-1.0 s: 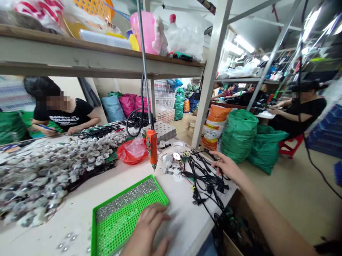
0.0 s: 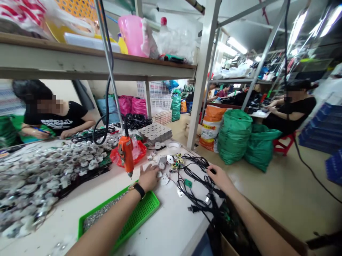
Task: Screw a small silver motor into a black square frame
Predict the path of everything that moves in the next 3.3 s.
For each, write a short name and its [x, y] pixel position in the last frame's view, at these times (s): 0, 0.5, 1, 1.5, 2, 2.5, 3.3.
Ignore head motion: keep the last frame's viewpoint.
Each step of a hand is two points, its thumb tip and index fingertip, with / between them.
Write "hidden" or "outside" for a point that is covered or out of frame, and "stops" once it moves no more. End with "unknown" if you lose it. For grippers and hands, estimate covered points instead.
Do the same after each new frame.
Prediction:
bundle of black power cords: [203, 181] [204, 175] stops
left hand: [158, 177]/[161, 171] [153, 174]/[152, 169] [180, 202]/[185, 190] [181, 204]/[182, 202] [178, 210]/[182, 206] [173, 216]/[179, 211] [172, 215]/[177, 212]
right hand: [207, 168]/[207, 170] [188, 200]/[180, 188] [203, 174]/[198, 171] [200, 187]/[201, 186] [208, 206]/[209, 211] [207, 181]/[204, 181] [218, 187]/[210, 178]

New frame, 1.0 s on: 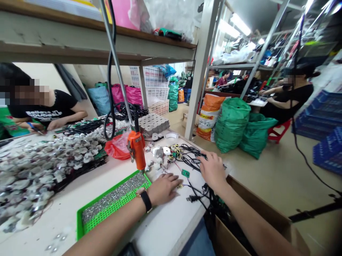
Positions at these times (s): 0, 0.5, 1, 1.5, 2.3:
left hand: [178, 192]/[183, 181] [179, 194]/[180, 192] [176, 200]/[180, 196] [171, 206]/[177, 200] [170, 205]/[175, 201]
right hand: [201, 165]/[196, 162] [198, 177]/[199, 176] [206, 195]/[206, 200] [205, 172]/[202, 171] [216, 177]/[208, 168]

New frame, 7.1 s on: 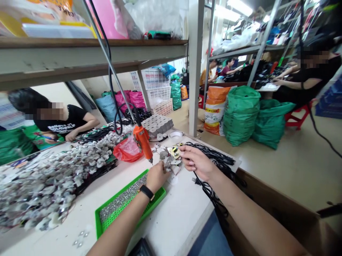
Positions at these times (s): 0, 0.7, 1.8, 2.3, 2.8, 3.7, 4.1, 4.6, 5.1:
orange electric screwdriver: [143, 142] [143, 142] [143, 142] [143, 142] [143, 142] [143, 142] [143, 142] [142, 149] [125, 178]
small silver motor with wired board and cord: [167, 165] [158, 222] outside hidden hidden outside outside stops
grey metal mounting plate: hidden [148, 202] outside outside outside outside outside outside outside
black square frame: [142, 249] [142, 249] [142, 249] [142, 249] [142, 249] outside outside outside outside
left hand: [168, 173]/[165, 169] [157, 196]/[162, 205] outside outside outside outside outside outside outside
right hand: [179, 154]/[180, 152] [180, 221]/[176, 215] outside outside outside outside outside/[136, 249] [142, 171]/[148, 150] [113, 194]/[121, 186]

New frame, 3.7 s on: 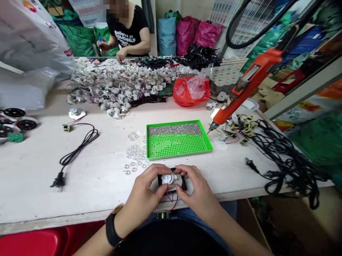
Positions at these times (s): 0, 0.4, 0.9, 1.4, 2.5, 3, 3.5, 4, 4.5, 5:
orange electric screwdriver: [247, 87] [247, 87] [235, 78] [198, 97] [210, 142] [201, 141] [191, 140] [195, 108] [198, 105] hidden
left hand: [167, 182]/[171, 175] [171, 180]/[177, 175] [171, 181]/[175, 176] [171, 180]/[174, 173] [170, 180]/[172, 171] [170, 184]/[172, 171] [170, 184]/[172, 171] [168, 184]/[172, 172] [166, 187]/[170, 169] [164, 186]/[169, 189]
right hand: [180, 184]/[175, 171] [183, 186]/[178, 166] [215, 109]/[236, 88] [178, 114]/[184, 112] [182, 160]/[187, 154] unknown

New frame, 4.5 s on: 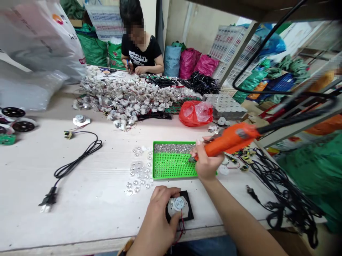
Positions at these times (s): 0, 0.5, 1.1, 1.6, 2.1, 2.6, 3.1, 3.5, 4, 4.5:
orange electric screwdriver: [227, 141] [273, 211] [282, 230] [270, 218] [225, 206] [224, 141] [215, 140] [263, 176] [252, 184] [257, 168]
small silver motor with wired board and cord: [178, 203] [179, 203] [178, 206] [179, 206] [170, 207] [179, 203] stops
black square frame: [180, 207] [178, 207] [178, 210] [177, 211] [167, 212] [179, 209] stops
left hand: [173, 213]/[180, 193] [176, 213]/[182, 219] [179, 225]/[180, 227] [185, 225]/[175, 208] [174, 207]/[173, 189] [176, 208]/[173, 192] stops
right hand: [198, 141]/[205, 141] [223, 199]/[235, 192] [219, 211]/[234, 206] [205, 202]/[219, 197] [167, 208]/[179, 200] [195, 141]/[201, 141] [189, 142]/[196, 142] [207, 171]/[217, 166] [196, 182]/[205, 177] [201, 165]/[209, 158]

